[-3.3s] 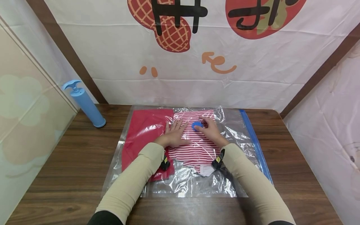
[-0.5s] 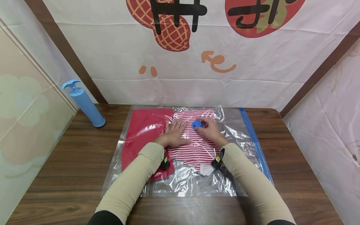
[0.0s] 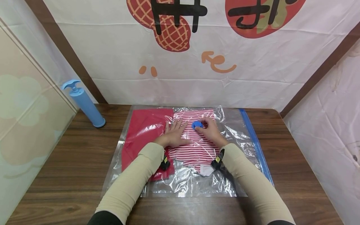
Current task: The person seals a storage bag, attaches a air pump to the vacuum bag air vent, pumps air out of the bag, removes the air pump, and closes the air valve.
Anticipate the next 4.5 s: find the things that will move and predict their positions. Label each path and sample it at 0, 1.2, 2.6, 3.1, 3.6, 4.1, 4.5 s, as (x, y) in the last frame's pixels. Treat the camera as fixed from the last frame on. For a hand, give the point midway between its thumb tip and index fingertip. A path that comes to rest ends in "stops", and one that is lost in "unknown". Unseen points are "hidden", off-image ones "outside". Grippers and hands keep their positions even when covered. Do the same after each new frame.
round blue valve cap: (197, 124) (200, 119) (230, 112) (250, 110) (266, 117) (274, 124) (273, 127)
right hand: (190, 124) (192, 119) (222, 112) (242, 110) (259, 117) (267, 126) (267, 128)

